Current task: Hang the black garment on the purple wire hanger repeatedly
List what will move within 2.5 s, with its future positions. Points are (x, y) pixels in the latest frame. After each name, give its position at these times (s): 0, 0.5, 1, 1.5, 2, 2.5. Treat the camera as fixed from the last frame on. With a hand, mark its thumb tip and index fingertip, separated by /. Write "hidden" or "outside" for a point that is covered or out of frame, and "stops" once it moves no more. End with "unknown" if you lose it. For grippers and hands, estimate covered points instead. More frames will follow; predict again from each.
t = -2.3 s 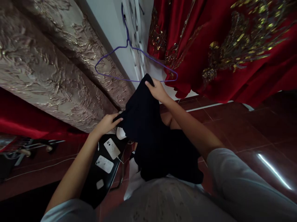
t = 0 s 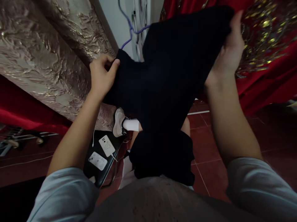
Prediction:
black garment: (162, 96) (144, 136) (150, 111) (154, 102) (155, 106) (152, 104)
purple wire hanger: (135, 35) (114, 97) (154, 58) (147, 40) (149, 47) (149, 47)
left hand: (117, 62)/(114, 67) (133, 91)/(130, 101) unknown
right hand: (232, 18)/(195, 20) (148, 106)/(147, 79) (170, 92)/(184, 63) (174, 77)/(183, 41) (151, 98)/(155, 98) (149, 115)/(152, 126)

